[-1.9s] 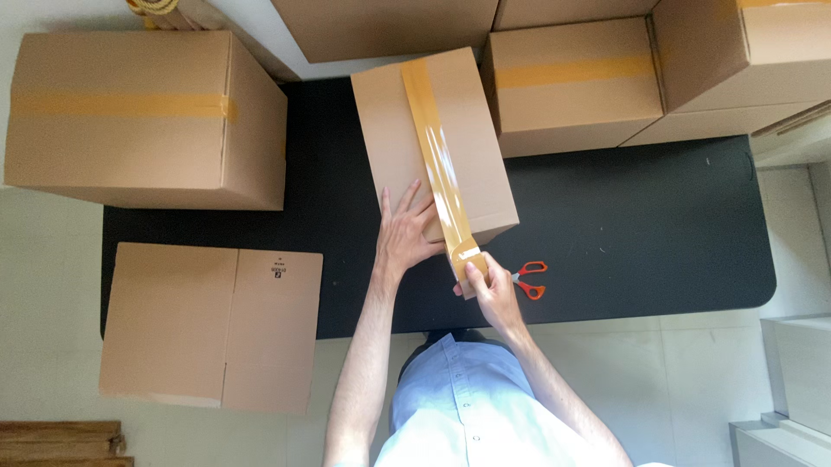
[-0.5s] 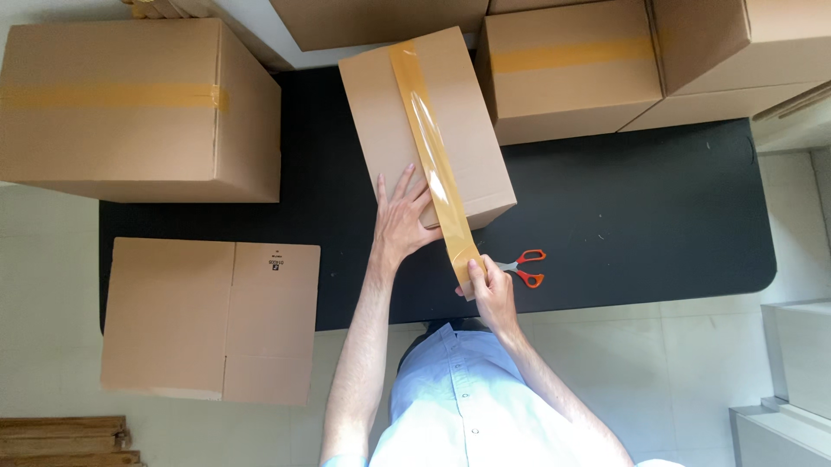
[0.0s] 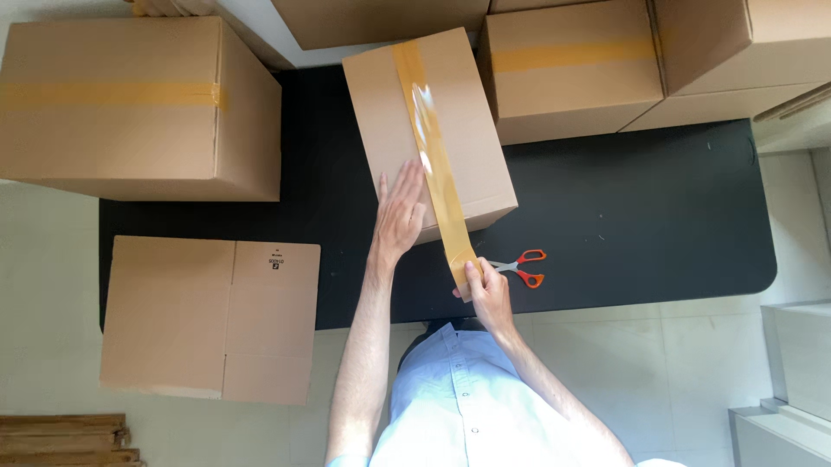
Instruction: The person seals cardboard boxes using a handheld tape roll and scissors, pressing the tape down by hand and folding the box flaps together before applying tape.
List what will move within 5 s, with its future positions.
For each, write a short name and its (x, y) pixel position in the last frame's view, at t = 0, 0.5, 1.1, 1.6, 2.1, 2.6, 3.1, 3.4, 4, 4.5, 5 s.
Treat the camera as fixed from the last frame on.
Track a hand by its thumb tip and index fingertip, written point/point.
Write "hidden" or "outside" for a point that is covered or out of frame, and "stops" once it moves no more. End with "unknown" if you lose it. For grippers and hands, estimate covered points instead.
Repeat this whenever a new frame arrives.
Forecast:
roll of brown packing tape: (467, 278) (460, 271) (458, 265) (458, 261) (458, 261) (458, 261) (458, 261) (457, 268) (460, 277) (461, 281) (457, 285)
orange-handled scissors: (518, 267) (518, 267) (518, 267) (517, 264) (516, 268) (517, 277) (529, 262) (523, 257) (501, 250) stops
left hand: (418, 207)/(425, 165) (463, 214)/(420, 156) (467, 232)/(427, 162) (465, 228)/(436, 167) (511, 288)/(517, 299) (467, 292)/(465, 294) (461, 283)/(450, 271) (462, 270)/(457, 261) (465, 279)/(462, 267) (463, 283)/(459, 268) (462, 286)/(456, 273)
right hand: (466, 262)/(458, 276) (460, 265)/(456, 277) (462, 267)/(463, 267) (517, 277)/(520, 260) (522, 279)/(524, 263) (527, 294)/(529, 280) (535, 282)/(530, 263) (531, 287)/(528, 260) (511, 269)/(518, 251) stops

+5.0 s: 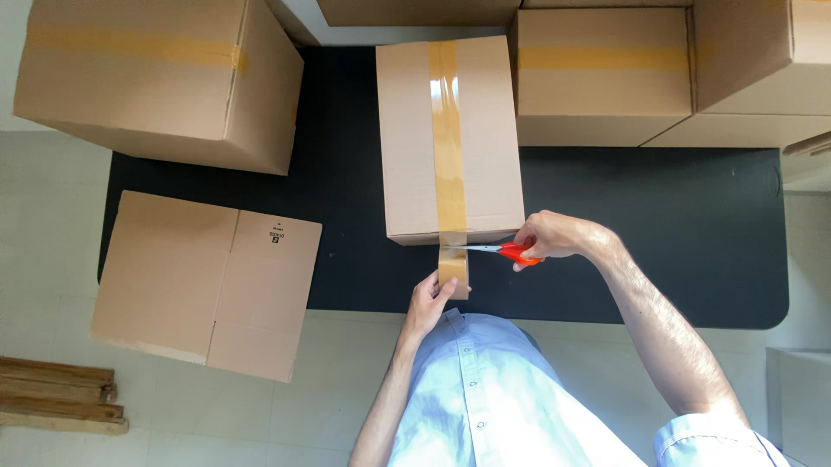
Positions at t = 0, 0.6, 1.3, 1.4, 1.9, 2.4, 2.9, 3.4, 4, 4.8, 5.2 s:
roll of brown packing tape: (453, 276) (437, 287) (348, 276) stops
orange-handled scissors: (501, 250) (501, 262) (502, 268) (512, 268) stops
left hand: (458, 279)/(455, 266) (444, 294)/(437, 285) (370, 275)/(367, 282) (366, 277)/(363, 285) (398, 244)/(411, 250) (444, 234)/(445, 236) (447, 234)/(445, 236) (448, 225)/(447, 228) (447, 226)/(446, 228) (435, 227)/(416, 239) (444, 226)/(422, 222)
right hand: (514, 268)/(517, 255) (511, 284)/(517, 267) (501, 281)/(506, 273) (486, 264)/(482, 269) (463, 242)/(461, 266) (462, 234)/(457, 238) (465, 234)/(460, 247) (461, 223)/(458, 230) (457, 223)/(479, 218) stops

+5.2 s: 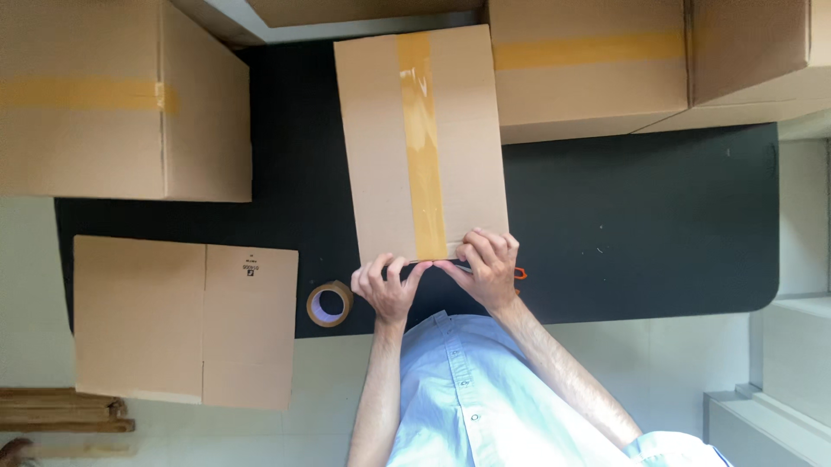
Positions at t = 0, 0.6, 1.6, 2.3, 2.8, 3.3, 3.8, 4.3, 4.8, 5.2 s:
small cardboard box: (422, 145) (426, 143) (435, 158) (445, 164) (440, 152) (409, 154) (398, 159) (392, 178) (386, 178) (394, 178)
left hand: (428, 264)/(404, 262) (427, 257)/(399, 241) (393, 180)/(384, 143) (391, 180)/(384, 144) (389, 189)/(378, 154) (340, 217)/(331, 202) (309, 228)/(311, 226) (321, 243)/(336, 238) (337, 229)/(308, 207) (353, 234)/(322, 208)
right hand: (439, 261)/(463, 262) (443, 257)/(465, 254) (406, 204)/(391, 170) (427, 60)/(402, 19) (495, 198)/(501, 151) (472, 248)/(481, 201) (409, 287)/(398, 237) (403, 279)/(392, 248) (453, 243)/(468, 201) (457, 277)/(476, 218)

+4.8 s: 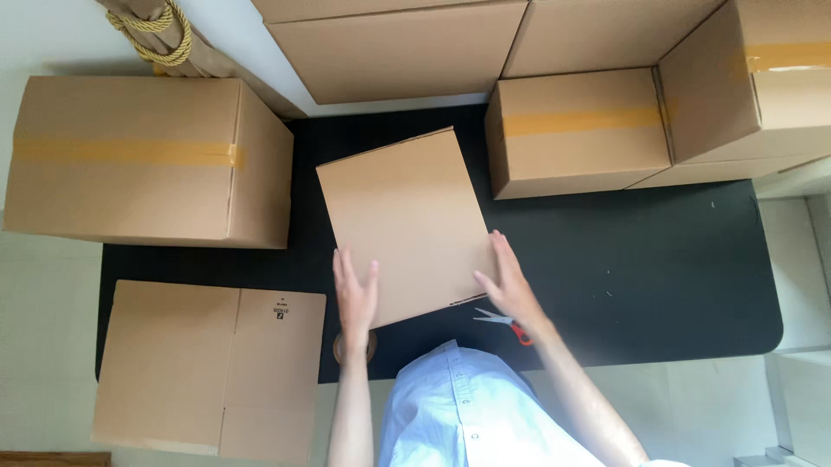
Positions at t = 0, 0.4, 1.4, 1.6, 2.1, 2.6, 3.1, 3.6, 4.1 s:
small cardboard box: (406, 224) (414, 225) (422, 224) stops
left hand: (373, 261)/(347, 243) (387, 266)/(359, 243) (363, 257)/(363, 247) (361, 266)/(363, 236) (440, 329)/(418, 323) (438, 301)/(417, 309) (434, 273)/(418, 270) (431, 268)/(418, 268) (426, 249)/(419, 239)
right hand: (476, 275)/(488, 237) (479, 309)/(495, 255) (455, 318)/(454, 311) (453, 320)/(461, 316) (454, 323)/(453, 320) (457, 300)/(463, 296) (445, 273)/(446, 256) (441, 271)/(444, 259) (449, 268)/(447, 244)

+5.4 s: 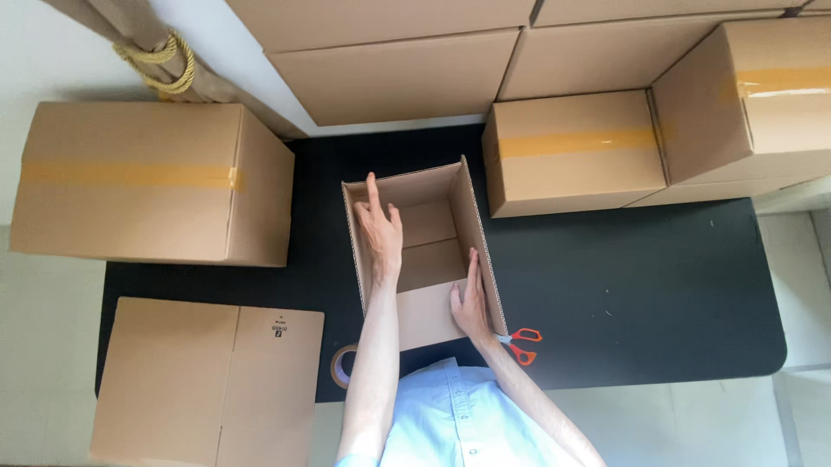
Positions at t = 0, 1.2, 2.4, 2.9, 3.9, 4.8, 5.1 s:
small cardboard box: (421, 253) (425, 255) (421, 257) (423, 258) (429, 267) stops
left hand: (386, 207)/(369, 174) (408, 260)/(392, 233) (406, 259)/(391, 229) (401, 263)/(391, 236) (414, 271)/(383, 246) (434, 277)/(401, 252) (431, 276)/(403, 252)
right hand: (456, 287)/(474, 251) (453, 290)/(445, 266) (427, 268)/(434, 231) (420, 275)/(423, 241) (433, 311)/(441, 270) (446, 290)/(441, 269) (432, 308)/(442, 270)

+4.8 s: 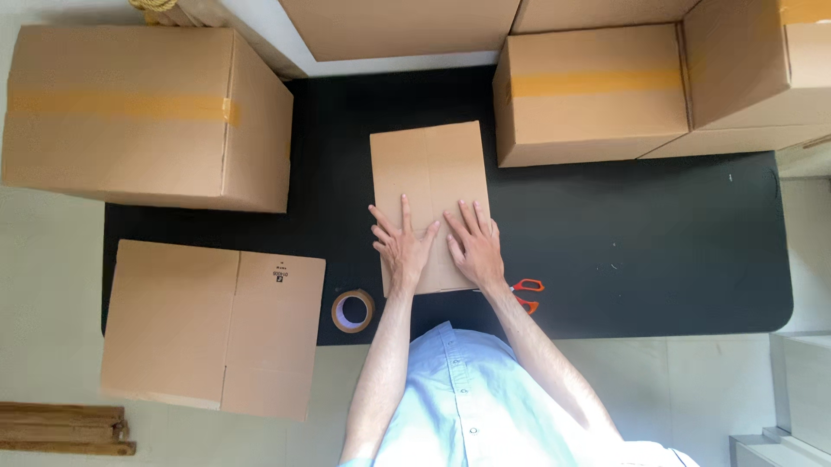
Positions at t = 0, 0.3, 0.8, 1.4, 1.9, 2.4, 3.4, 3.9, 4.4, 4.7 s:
roll of brown packing tape: (352, 311) (352, 311) (352, 311) (352, 311) (352, 311) (353, 309) (339, 250) (434, 223) stops
left hand: (437, 222)/(403, 196) (433, 221)/(405, 196) (431, 220)/(404, 197) (424, 248)/(407, 224) (424, 260)/(411, 235) (381, 297)/(363, 301) (364, 266)/(352, 260) (446, 252)/(446, 238) (449, 256)/(449, 240) (452, 256)/(450, 239)
right hand: (448, 236)/(444, 215) (434, 254)/(445, 215) (430, 265)/(438, 225) (432, 270)/(433, 229) (429, 269)/(433, 228) (429, 288)/(434, 235) (423, 291)/(434, 237) (427, 294)/(463, 224) (441, 239)/(444, 218) (442, 239)/(448, 231)

